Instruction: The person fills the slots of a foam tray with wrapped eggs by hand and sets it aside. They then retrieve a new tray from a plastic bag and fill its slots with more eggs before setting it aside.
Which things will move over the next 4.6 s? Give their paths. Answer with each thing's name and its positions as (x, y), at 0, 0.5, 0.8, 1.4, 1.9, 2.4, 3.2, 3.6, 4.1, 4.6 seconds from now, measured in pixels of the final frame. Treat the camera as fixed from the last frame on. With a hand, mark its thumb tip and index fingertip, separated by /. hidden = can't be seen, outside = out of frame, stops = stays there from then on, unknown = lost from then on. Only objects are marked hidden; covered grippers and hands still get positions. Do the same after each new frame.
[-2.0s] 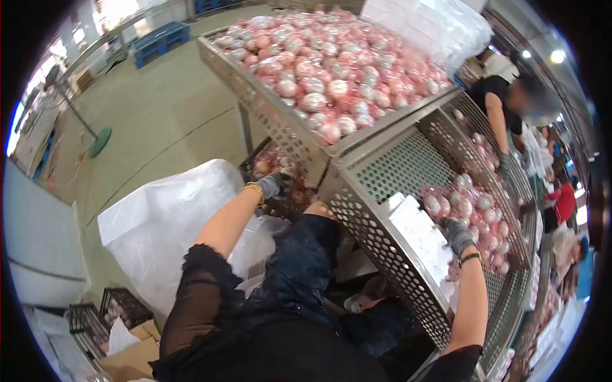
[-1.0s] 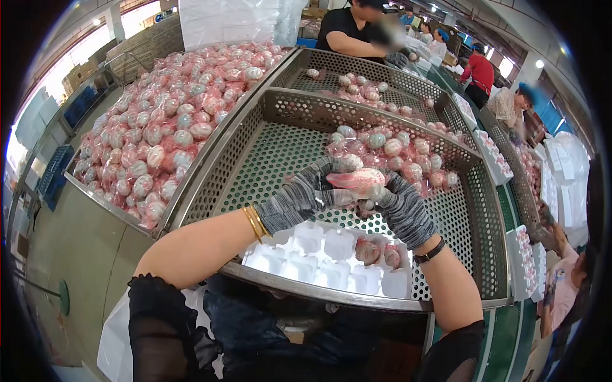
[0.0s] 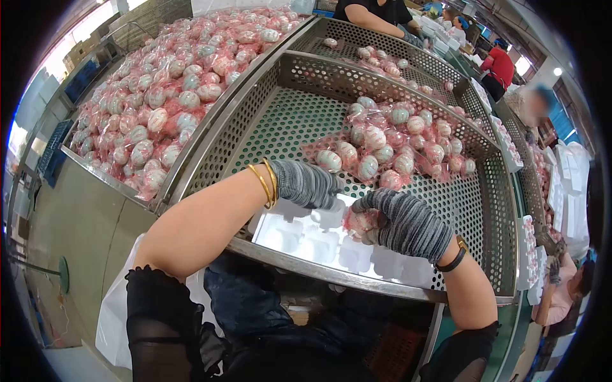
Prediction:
white foam egg tray: (342, 239) (341, 241) (342, 240) (348, 240) (367, 242) (367, 242) (371, 242) (364, 239) (363, 244) (367, 246)
wrapped pinkish egg: (363, 222) (350, 224) (352, 227) (375, 229) stops
wrapped pale green egg: (328, 160) (328, 160) (328, 160) (334, 133) (364, 212) (354, 219) (344, 218) stops
wrapped cream egg: (347, 155) (347, 155) (347, 155) (347, 155) (347, 155) (347, 155) (347, 155) (325, 137) (326, 203) (309, 210)
left hand: (338, 205)/(340, 193) (316, 205)/(315, 200) (315, 214)/(318, 193) (315, 222)/(309, 198) (328, 210)/(323, 200) (324, 209)/(323, 202) (323, 212)/(326, 199) (306, 228)/(313, 202) (298, 223)/(313, 194) (301, 225)/(318, 201)
right hand: (369, 230)/(363, 205) (367, 222)/(359, 217) (366, 222)/(364, 217) (333, 146)/(328, 125) (377, 222)/(372, 201) (377, 217)/(370, 205) (348, 190)/(352, 187) (325, 151)/(324, 134) (342, 215)/(331, 188) (324, 214)/(335, 204)

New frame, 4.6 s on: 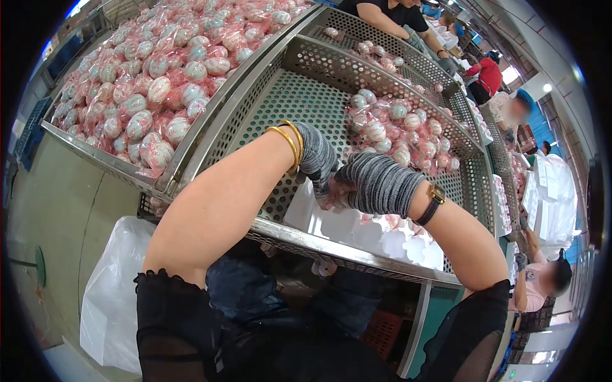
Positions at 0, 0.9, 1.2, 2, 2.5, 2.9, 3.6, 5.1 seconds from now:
white foam egg tray: (377, 229) (373, 227) (378, 226) (351, 214) (373, 204) (389, 204) (388, 212) (388, 212)
wrapped cream egg: (335, 194) (327, 191) (366, 183) stops
wrapped white egg with red print: hidden hidden hidden hidden hidden (402, 158) (437, 177) (446, 176)
left hand: (317, 208)/(328, 185) (320, 203)/(319, 182) (339, 208)/(335, 186) (312, 177)/(311, 159) (346, 174)/(327, 166) (394, 228)/(415, 205) (429, 172)/(425, 159) (436, 167)/(438, 162)
right hand: (343, 198)/(351, 189) (339, 201)/(335, 194) (387, 193)/(381, 172) (418, 218)/(409, 204) (402, 172)/(401, 168) (402, 167)/(404, 153) (444, 194)/(445, 160) (443, 194)/(451, 174)

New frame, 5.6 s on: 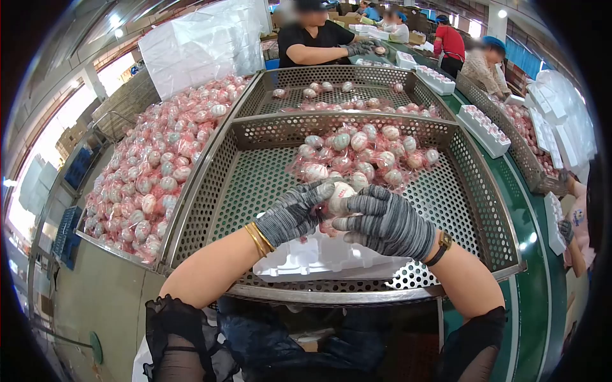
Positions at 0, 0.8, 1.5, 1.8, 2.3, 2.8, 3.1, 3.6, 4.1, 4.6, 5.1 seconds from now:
wrapped white egg with red print: (339, 198) (334, 196) (279, 221) (265, 258) (278, 258) stops
wrapped white egg with red print: (316, 172) (316, 172) (316, 172) (316, 172) (316, 172) (316, 172) (316, 172) (316, 172) (316, 172) (314, 181) (306, 204)
left hand: (329, 186)/(345, 189) (341, 208)/(345, 193) (292, 242)/(294, 202) (268, 272)/(275, 240) (279, 265)/(289, 245) (276, 259)/(278, 249) (278, 259)/(273, 252) (300, 204)/(299, 196) (311, 175)/(318, 159) (310, 195)/(324, 177) (308, 214)/(307, 188)
right hand: (352, 235)/(342, 219) (350, 213)/(334, 192) (358, 208)/(360, 166) (352, 221)/(346, 183) (357, 222)/(356, 201) (356, 220)/(356, 204) (356, 219)/(355, 203) (367, 235)/(366, 207) (366, 233)/(364, 206) stops

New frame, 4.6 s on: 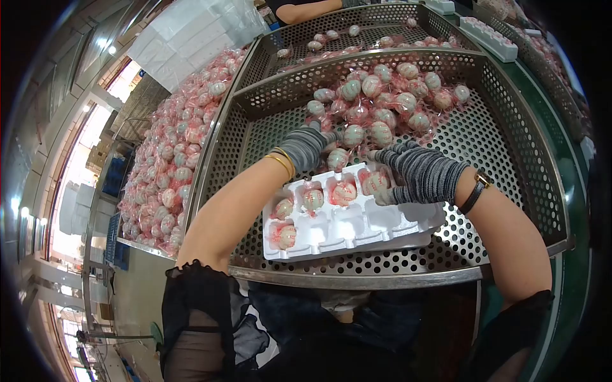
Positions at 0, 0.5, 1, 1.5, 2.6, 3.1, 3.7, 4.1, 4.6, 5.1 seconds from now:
wrapped white egg with red print: (325, 139) (298, 174) (292, 218) (304, 230) (314, 235) stops
wrapped blue-green egg: hidden (324, 128) (324, 128) (324, 128) (324, 128) (328, 125) (325, 187) (343, 225) (350, 228) (349, 226)
left hand: (322, 155)/(336, 132) (296, 187)/(293, 154) (287, 235)/(292, 199) (300, 240)/(306, 213) (312, 239)/(321, 230) (331, 140)/(324, 112) (333, 216)/(327, 164) (328, 234)/(348, 208) (344, 231)/(350, 216) (352, 143)/(343, 132)
right hand: (382, 201)/(377, 156) (382, 198)/(378, 160) (383, 198)/(376, 160) (381, 198)/(375, 159) (380, 198)/(374, 159) (380, 197)/(377, 160) (354, 188)/(357, 171) (365, 191)/(362, 174) (389, 159)/(388, 143) (405, 165)/(404, 160)

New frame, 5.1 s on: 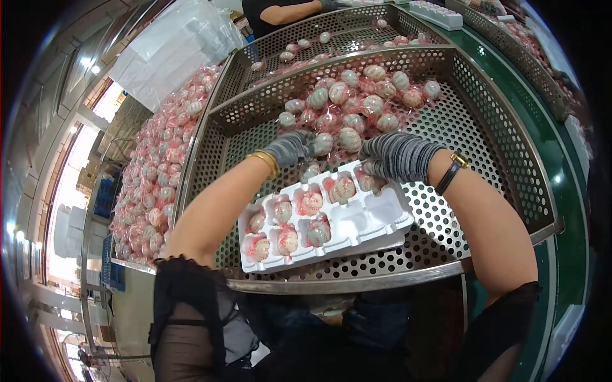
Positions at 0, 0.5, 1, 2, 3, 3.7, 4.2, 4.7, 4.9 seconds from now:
white foam egg tray: (319, 215) (321, 217) (323, 218) (323, 215) (324, 219) stops
wrapped pale green egg: (322, 144) (312, 161) (348, 216) (351, 223) stops
wrapped off-white egg: (350, 139) (350, 139) (350, 139) (338, 143) (380, 208) (388, 207) (387, 210) (392, 196) (388, 206)
left hand: (320, 152)/(312, 141) (322, 189)/(317, 138) (345, 237)/(329, 206) (339, 145)/(336, 133) (388, 215)/(382, 193) (379, 212)/(386, 185) (383, 215)/(386, 187) (375, 209)/(393, 200) (373, 215)/(399, 214)
right hand: (369, 168)/(370, 164) (368, 166)/(372, 163) (367, 166)/(373, 163) (374, 163)/(377, 164) (375, 165)/(375, 153) (373, 163)/(380, 167) (376, 170)/(372, 166) (398, 185)/(382, 177) (397, 182)/(376, 176)

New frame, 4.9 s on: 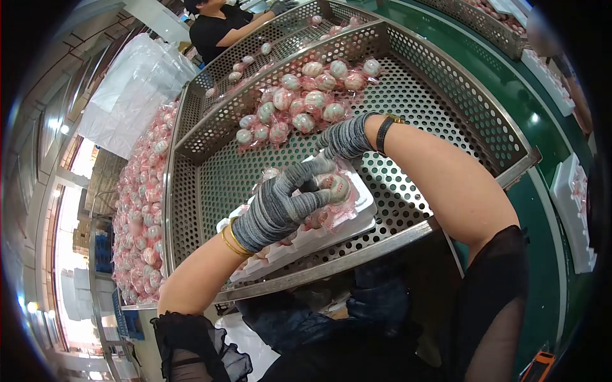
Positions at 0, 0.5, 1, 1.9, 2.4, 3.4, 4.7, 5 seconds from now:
white foam egg tray: (296, 220) (297, 218) (302, 220) (303, 223) (290, 217) (277, 222) (488, 55) (482, 58)
wrapped off-white egg: (334, 188) (342, 191) (345, 191) (350, 199) (340, 190) (340, 190) hidden hidden
left hand: (323, 200)/(343, 192) (337, 208)/(347, 171) (342, 198)/(354, 187) (340, 203)/(350, 200) (263, 199)/(261, 171) (227, 242)/(237, 216) (207, 209)/(220, 198) (178, 229)/(197, 208)
right hand: (353, 165)/(332, 165) (330, 166)/(325, 160) (332, 163)/(323, 156) (328, 165)/(323, 160) (338, 171)/(337, 151) (344, 194)/(323, 180) (512, 62)/(515, 74) (513, 62)/(509, 57)

